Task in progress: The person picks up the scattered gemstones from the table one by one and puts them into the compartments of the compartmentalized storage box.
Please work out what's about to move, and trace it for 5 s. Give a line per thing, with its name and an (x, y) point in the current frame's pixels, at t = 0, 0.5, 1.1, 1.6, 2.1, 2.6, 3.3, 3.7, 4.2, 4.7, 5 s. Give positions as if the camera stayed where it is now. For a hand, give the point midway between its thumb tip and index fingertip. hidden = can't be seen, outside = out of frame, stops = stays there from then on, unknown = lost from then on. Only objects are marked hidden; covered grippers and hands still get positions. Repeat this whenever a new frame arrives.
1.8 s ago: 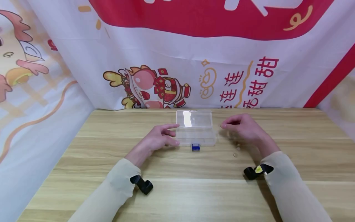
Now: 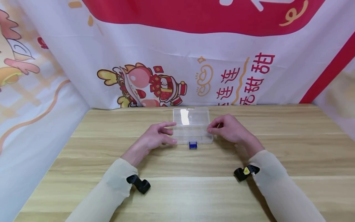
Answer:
right hand: (205, 131) (205, 131) (204, 131) (204, 131) (204, 131) (204, 131) (217, 125) (224, 127) (229, 131) (225, 133) (225, 132)

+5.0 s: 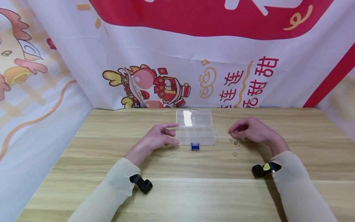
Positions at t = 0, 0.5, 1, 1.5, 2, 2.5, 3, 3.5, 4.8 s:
small grayish gemstone: (230, 133) (226, 126) (220, 120) (214, 118) (206, 121) (203, 122) (201, 126) (201, 128) (200, 130)
right hand: (227, 134) (223, 126) (217, 120) (212, 119) (205, 121) (201, 122) (200, 127) (199, 128) (199, 131)

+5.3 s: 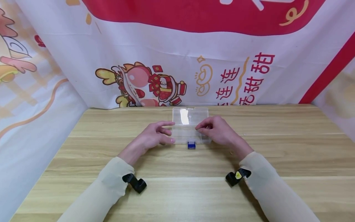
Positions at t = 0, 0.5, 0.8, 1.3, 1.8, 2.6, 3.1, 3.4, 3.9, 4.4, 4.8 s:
right hand: (195, 130) (195, 130) (195, 130) (195, 130) (194, 130) (195, 129) (195, 127) (202, 122) (223, 119) (236, 128) (240, 133)

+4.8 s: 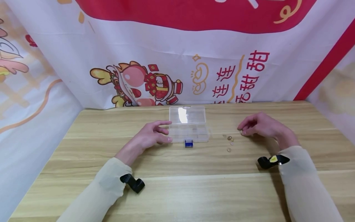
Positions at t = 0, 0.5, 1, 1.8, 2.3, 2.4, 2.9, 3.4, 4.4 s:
tiny pale gemstone: (240, 131) (238, 130) (232, 125) (222, 118) (217, 115) (215, 115) (210, 114) (204, 116) (187, 119)
right hand: (236, 130) (234, 130) (229, 126) (219, 118) (214, 115) (213, 115) (207, 115) (202, 116) (186, 120)

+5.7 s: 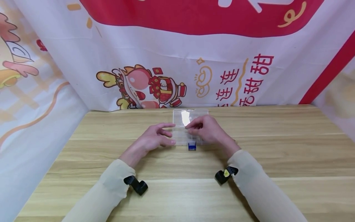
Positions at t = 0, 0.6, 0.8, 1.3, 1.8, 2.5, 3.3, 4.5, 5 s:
small translucent gemstone: hidden hidden hidden hidden hidden hidden hidden (226, 137) (223, 128)
right hand: (185, 130) (184, 131) (184, 131) (184, 132) (184, 132) (184, 130) (204, 125) (222, 135) (221, 129)

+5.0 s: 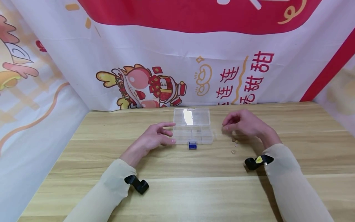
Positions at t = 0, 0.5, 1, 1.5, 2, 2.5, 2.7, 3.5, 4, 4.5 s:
small translucent gemstone: (223, 127) (220, 121) (215, 120) (210, 119) (205, 117) (199, 116) (197, 116) (189, 118) (182, 120) (181, 122)
right hand: (221, 128) (218, 122) (213, 122) (208, 120) (203, 117) (197, 117) (196, 117) (186, 118) (180, 120) (179, 124)

